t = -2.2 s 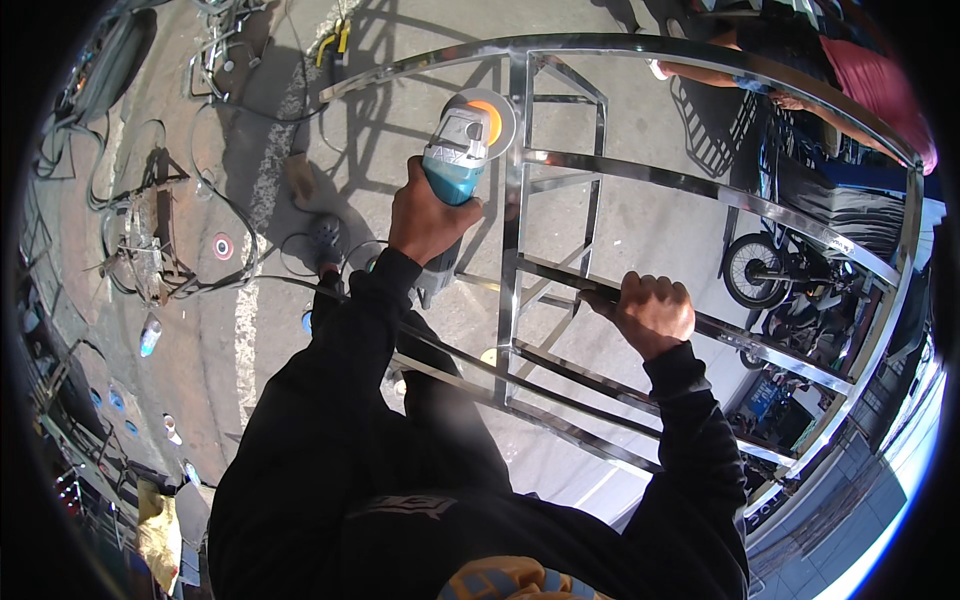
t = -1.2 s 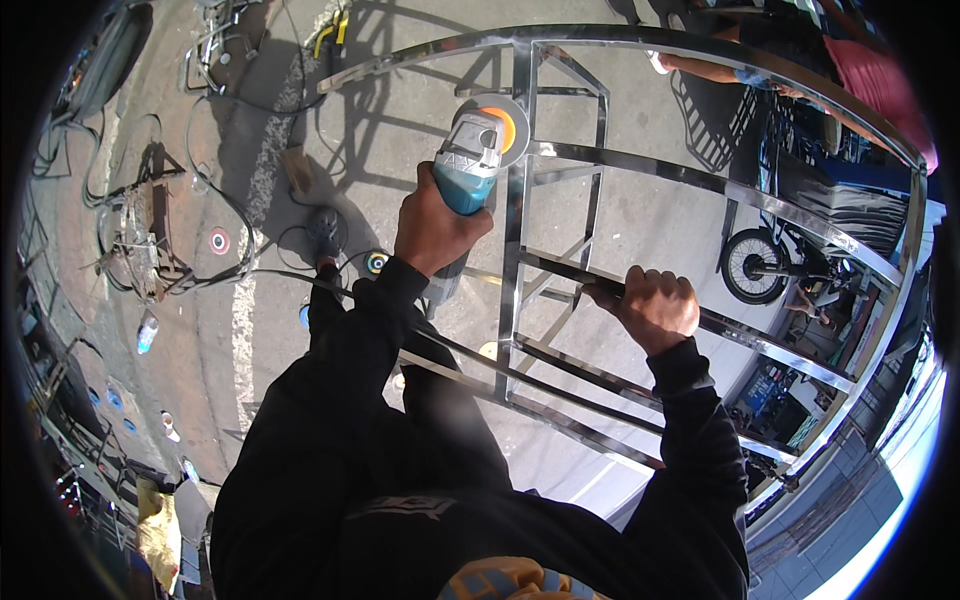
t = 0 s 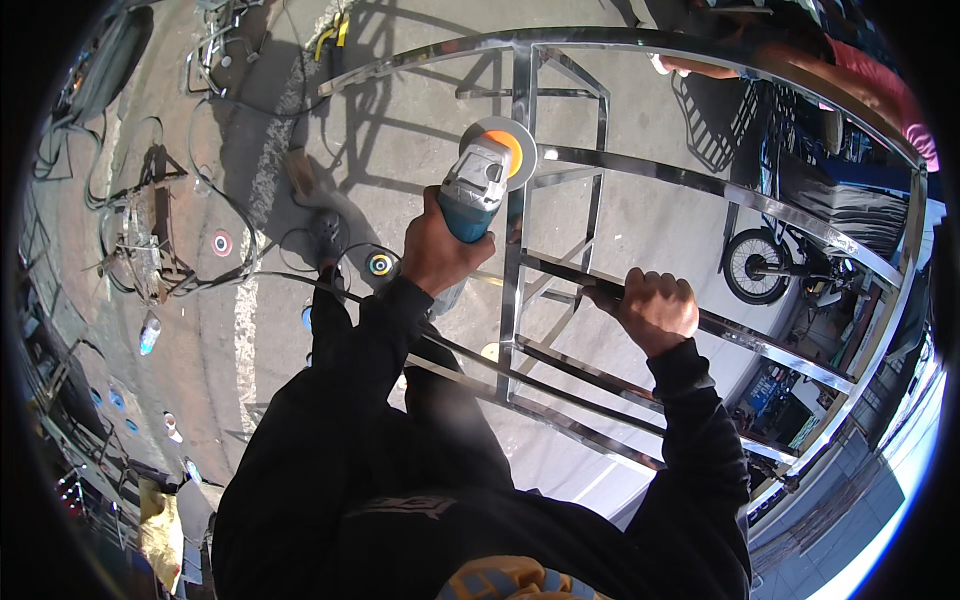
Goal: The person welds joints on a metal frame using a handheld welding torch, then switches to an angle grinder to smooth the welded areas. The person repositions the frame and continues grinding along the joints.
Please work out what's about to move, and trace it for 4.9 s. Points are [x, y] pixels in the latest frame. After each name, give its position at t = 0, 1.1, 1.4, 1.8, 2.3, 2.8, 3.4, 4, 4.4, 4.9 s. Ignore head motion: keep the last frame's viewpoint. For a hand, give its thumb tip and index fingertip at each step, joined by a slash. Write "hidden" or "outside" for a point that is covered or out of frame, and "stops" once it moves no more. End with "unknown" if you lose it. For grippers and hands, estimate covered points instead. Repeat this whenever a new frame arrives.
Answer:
teal angle grinder: [466, 211] [463, 195] [467, 164] [469, 168] [466, 156] [465, 194] [466, 137] [466, 116] [469, 118] [468, 137]
left hand: [486, 228]/[448, 190] [474, 216]/[441, 174] [473, 189]/[441, 144] [470, 190]/[443, 146] [469, 178]/[443, 132] [462, 213]/[443, 161] [467, 163]/[434, 109] [469, 147]/[437, 99] [475, 150]/[444, 105] [472, 159]/[440, 111]

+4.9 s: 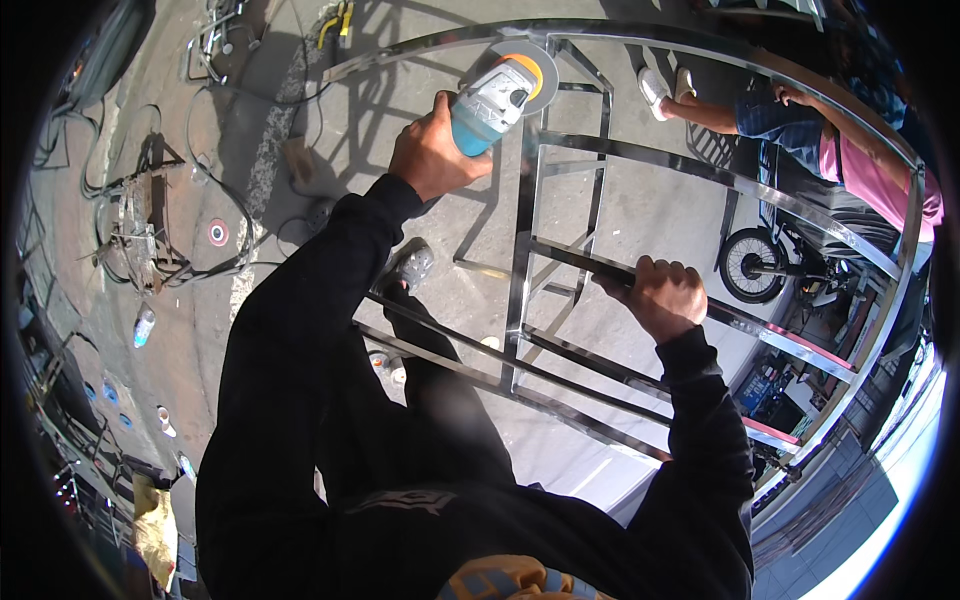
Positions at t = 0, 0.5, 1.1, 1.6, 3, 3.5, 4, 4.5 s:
teal angle grinder: [475, 124] [476, 129] [471, 117] [477, 168] [474, 179] [483, 73] [467, 71] [543, 58]
left hand: [480, 146]/[449, 98] [485, 161]/[451, 115] [479, 145]/[447, 101] [482, 193]/[453, 150] [475, 200]/[450, 151] [504, 93]/[459, 54] [493, 92]/[457, 59] [566, 88]/[533, 61]

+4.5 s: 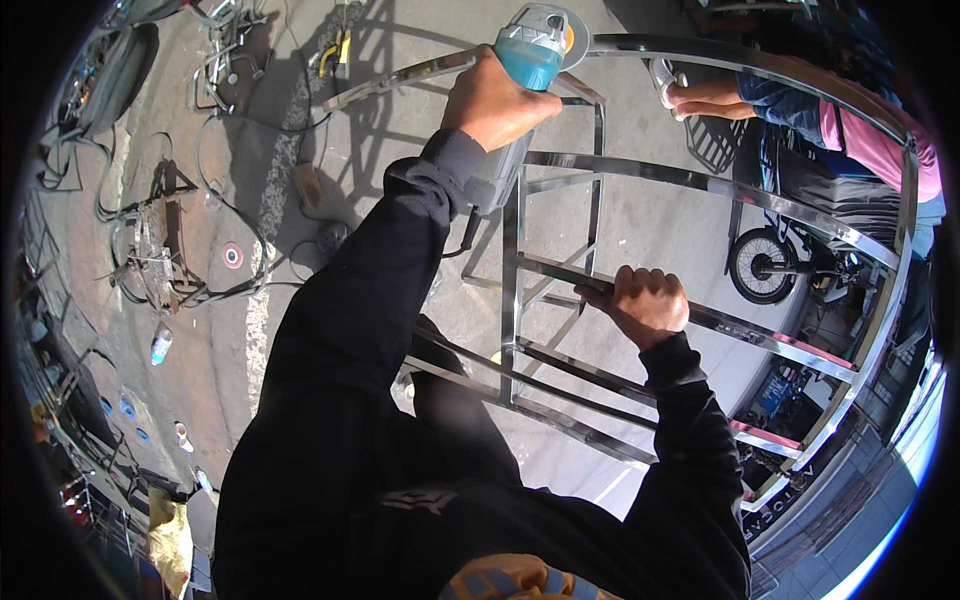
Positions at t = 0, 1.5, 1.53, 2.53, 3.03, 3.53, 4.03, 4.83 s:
teal angle grinder: [522, 79] [517, 73] [508, 74] [532, 72] [475, 85] [515, 78] [516, 85] [568, 88]
left hand: [545, 107]/[514, 83] [546, 94]/[502, 68] [537, 95]/[495, 70] [557, 93]/[508, 61] [502, 99]/[457, 73] [539, 94]/[495, 73] [542, 102]/[490, 73] [588, 114]/[539, 81]

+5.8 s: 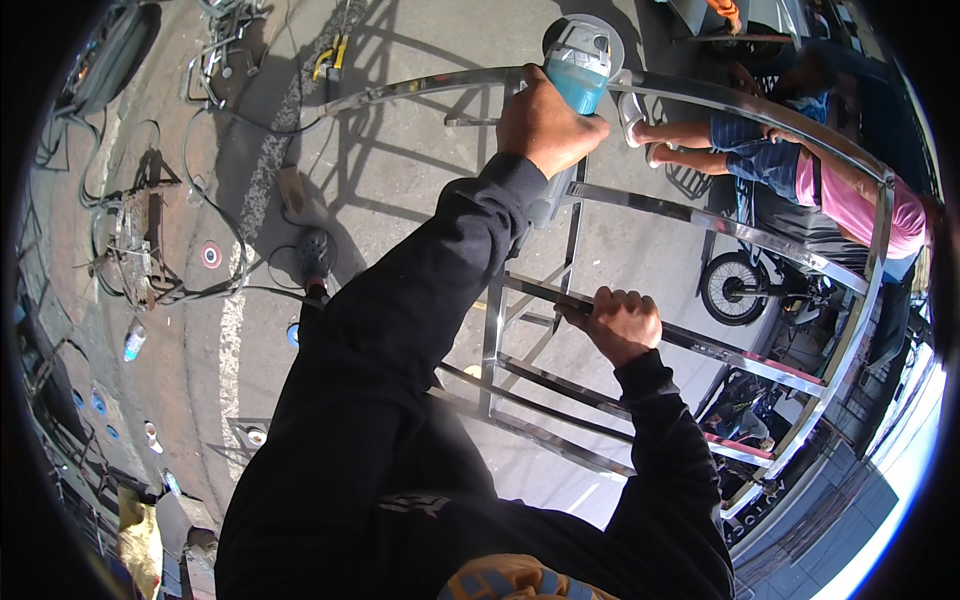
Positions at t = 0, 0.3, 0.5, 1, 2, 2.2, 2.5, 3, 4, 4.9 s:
teal angle grinder: [570, 99] [508, 103] [481, 105] [553, 104] [544, 97] [523, 103] [484, 104] [470, 110] [509, 105] [545, 103]
left hand: [587, 121]/[536, 84] [529, 122]/[482, 94] [505, 121]/[449, 91] [567, 127]/[515, 85] [565, 116]/[519, 83] [541, 124]/[498, 94] [501, 121]/[463, 94] [496, 117]/[460, 91] [528, 122]/[481, 94] [561, 129]/[513, 93]

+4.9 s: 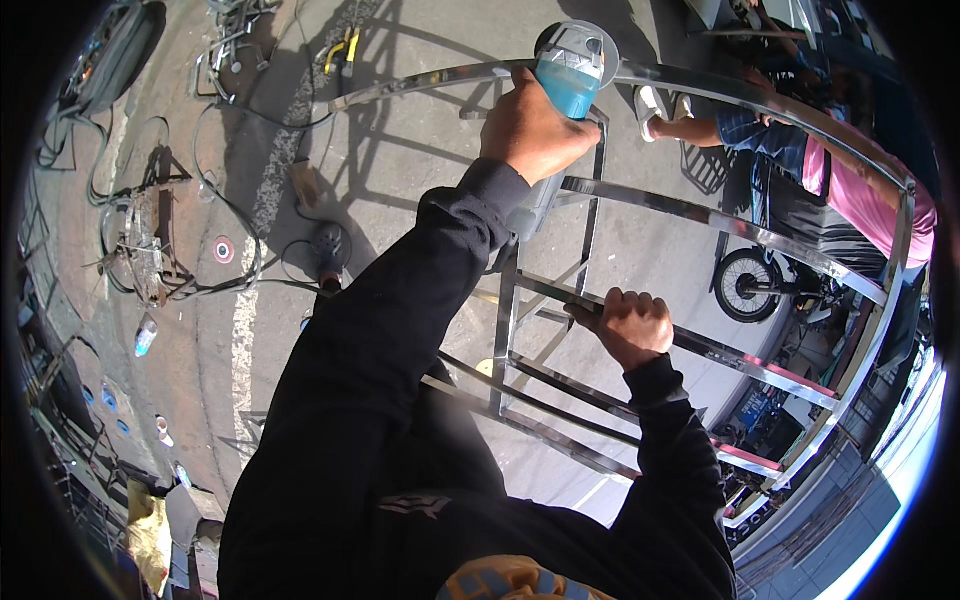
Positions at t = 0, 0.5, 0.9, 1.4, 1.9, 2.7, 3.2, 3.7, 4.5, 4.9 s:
teal angle grinder: [562, 100] [568, 142] [476, 124] [515, 109] [562, 100] [531, 101] [537, 104] [507, 105] [473, 113] [466, 113]
left hand: [578, 128]/[529, 89] [592, 160]/[539, 127] [495, 137]/[448, 108] [529, 134]/[487, 89] [574, 129]/[530, 85] [544, 126]/[499, 83] [548, 130]/[505, 91] [526, 127]/[482, 92] [489, 128]/[442, 98] [480, 132]/[438, 106]

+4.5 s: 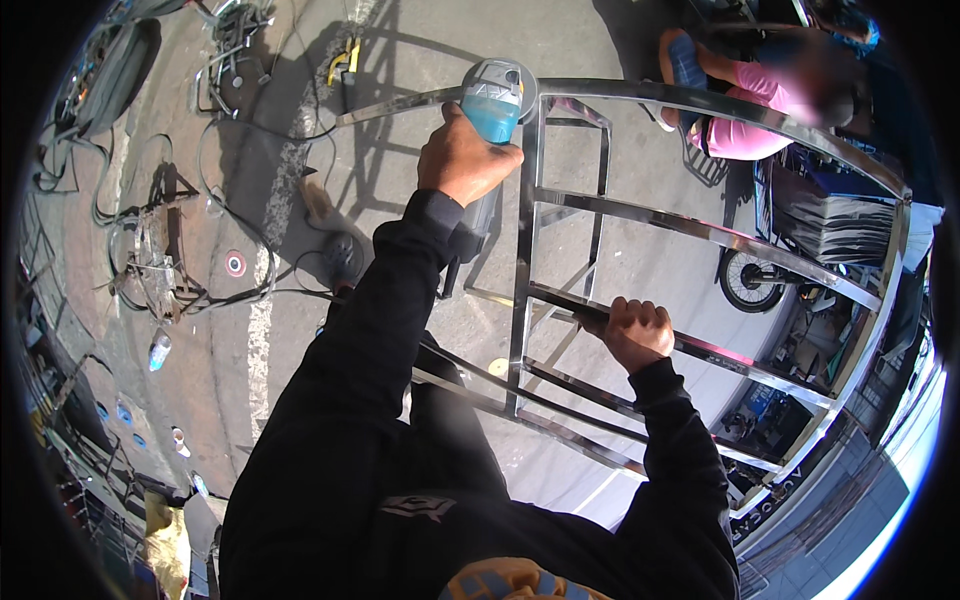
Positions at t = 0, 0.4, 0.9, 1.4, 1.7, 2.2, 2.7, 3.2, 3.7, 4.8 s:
teal angle grinder: [487, 132] [480, 132] [490, 131] [349, 191] [260, 279] [296, 332] [300, 318] [302, 162] [430, 58] [458, 75]
stainless steel tube frame: [629, 271] [629, 266] [630, 265] [615, 271] [608, 275] [561, 377] [553, 383] [596, 305] [599, 327] [590, 330]
left hand: [504, 147]/[456, 117] [496, 151]/[452, 124] [500, 151]/[457, 124] [374, 185]/[352, 170] [265, 262]/[268, 262] [292, 312]/[313, 307] [302, 308]/[314, 308] [310, 166]/[311, 161] [449, 58]/[451, 64] [466, 80]/[471, 80]
right hand: [603, 318]/[621, 319] [581, 319]/[623, 320] [581, 319]/[624, 320] [575, 318]/[619, 322] [566, 312]/[612, 311] [582, 281]/[634, 275] [564, 282]/[610, 274] [554, 342]/[594, 350] [555, 375]/[592, 382] [549, 373]/[587, 382]

